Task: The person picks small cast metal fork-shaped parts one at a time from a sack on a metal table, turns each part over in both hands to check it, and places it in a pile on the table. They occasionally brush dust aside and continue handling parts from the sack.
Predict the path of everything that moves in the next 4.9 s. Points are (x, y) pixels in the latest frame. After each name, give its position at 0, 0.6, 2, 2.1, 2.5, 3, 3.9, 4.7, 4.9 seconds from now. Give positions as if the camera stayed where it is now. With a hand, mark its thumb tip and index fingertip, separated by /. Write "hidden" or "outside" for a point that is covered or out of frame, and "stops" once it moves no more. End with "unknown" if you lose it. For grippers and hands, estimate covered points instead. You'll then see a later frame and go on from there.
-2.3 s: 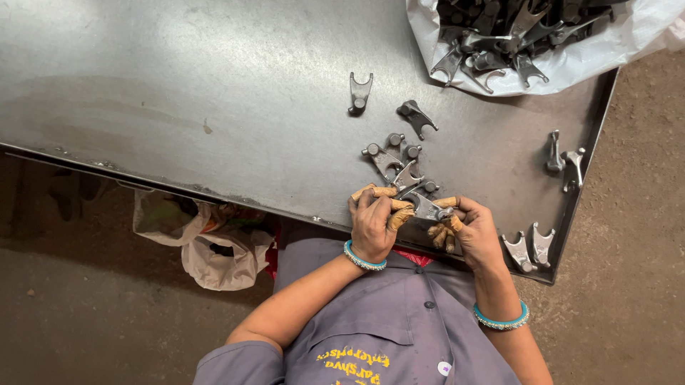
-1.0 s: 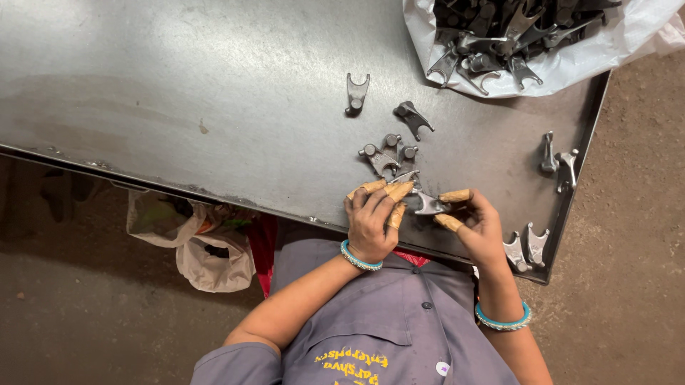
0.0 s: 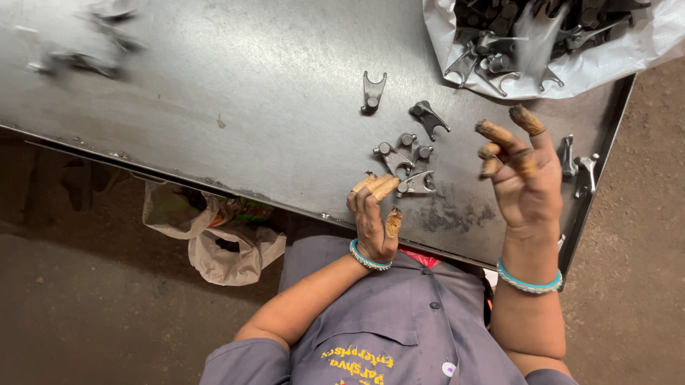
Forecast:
cast metal shift fork: (415, 185) (443, 189) hidden hidden hidden hidden hidden hidden hidden
cast metal shift fork: hidden hidden outside outside (356, 43) (394, 113) stops
cast metal shift fork: hidden (170, 109) (170, 109) (170, 109) (170, 109) (170, 109) (207, 110) (330, 137) (360, 143)
cast metal shift fork: hidden (348, 125) (348, 125) (348, 125) (348, 125) (348, 125) (348, 125) (364, 138) (374, 136)
cast metal shift fork: (372, 92) (372, 92) (372, 92) (372, 92) (372, 92) (417, 138) stops
cast metal shift fork: (429, 119) (429, 119) (429, 119) (430, 121) (431, 127) (453, 181) (454, 207) hidden hidden
cast metal shift fork: hidden (429, 69) (429, 69) (428, 70) (447, 127) (470, 195) (469, 202) (463, 205) (456, 207)
left hand: (397, 220)/(390, 182) (405, 210)/(397, 184) (362, 47)/outside (361, 17)/outside (390, 76)/(369, 37) (403, 143)/(397, 108) (245, 119)/(196, 86) (352, 176)/(340, 121) (367, 181)/(353, 125)
right hand: (488, 168)/(489, 141) (453, 204)/(467, 184) (420, 103)/(437, 67) (407, 102)/(425, 65) (420, 133)/(435, 127) (442, 191)/(469, 177) (471, 221)/(461, 216) (429, 218)/(451, 201) (445, 222)/(463, 215)

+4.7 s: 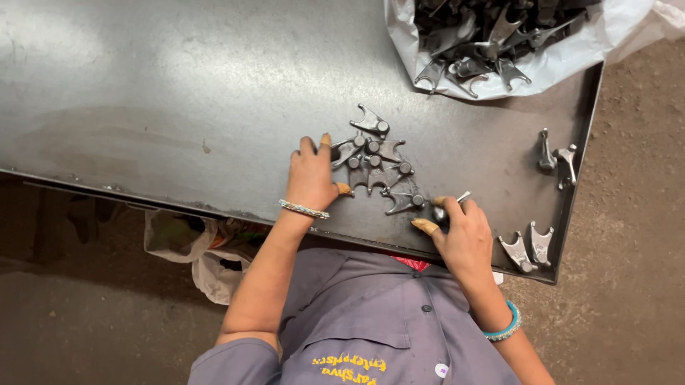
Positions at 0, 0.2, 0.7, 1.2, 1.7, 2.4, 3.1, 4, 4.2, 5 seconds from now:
cast metal shift fork: (313, 152) (343, 156) hidden hidden hidden hidden hidden hidden hidden (388, 177)
cast metal shift fork: (347, 150) (355, 147) (362, 151) stops
cast metal shift fork: (405, 201) (405, 201) (405, 201) (405, 201) (405, 201) (405, 201) (448, 206) hidden hidden hidden
cast metal shift fork: (396, 174) (396, 174) (396, 174) (396, 174) (396, 174) (396, 174) (396, 174) (403, 178) (415, 196) (463, 208)
left hand: (341, 188)/(323, 135) (356, 191)/(336, 138) (365, 189)/(347, 146) (360, 186)/(345, 144) (359, 187)/(345, 144) (362, 187)/(345, 143) (365, 188)/(345, 143) (359, 185)/(345, 142) (362, 187)/(346, 145) (394, 207)/(377, 176)
right hand: (418, 223)/(437, 204) (435, 225)/(452, 217) (478, 217)/(472, 208) (467, 223)/(470, 211) (450, 223)/(484, 208) (448, 177)/(467, 153) (460, 214)/(449, 203) (412, 189)/(411, 160) (423, 203)/(427, 178) (475, 214)/(469, 201)

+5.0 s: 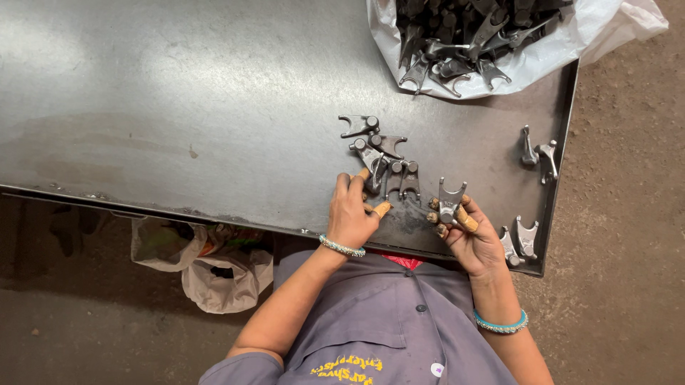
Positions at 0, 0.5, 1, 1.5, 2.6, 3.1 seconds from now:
cast metal shift fork: (451, 203) (434, 223) hidden hidden hidden hidden
cast metal shift fork: (410, 180) (410, 180) (413, 171) (428, 210) hidden hidden
cast metal shift fork: (394, 180) (394, 180) (394, 180) (394, 180) (413, 169) (411, 198)
left hand: (384, 206)/(366, 176) (381, 217)/(376, 199) (388, 213)/(383, 202) (385, 216)/(380, 204) (186, 222)/(175, 223) (144, 213)/(136, 215)
right hand: (463, 211)/(457, 198) (425, 232)/(422, 223) (408, 176)/(413, 151) (430, 221)/(453, 201) (431, 179)/(434, 165) (412, 206)/(429, 183)

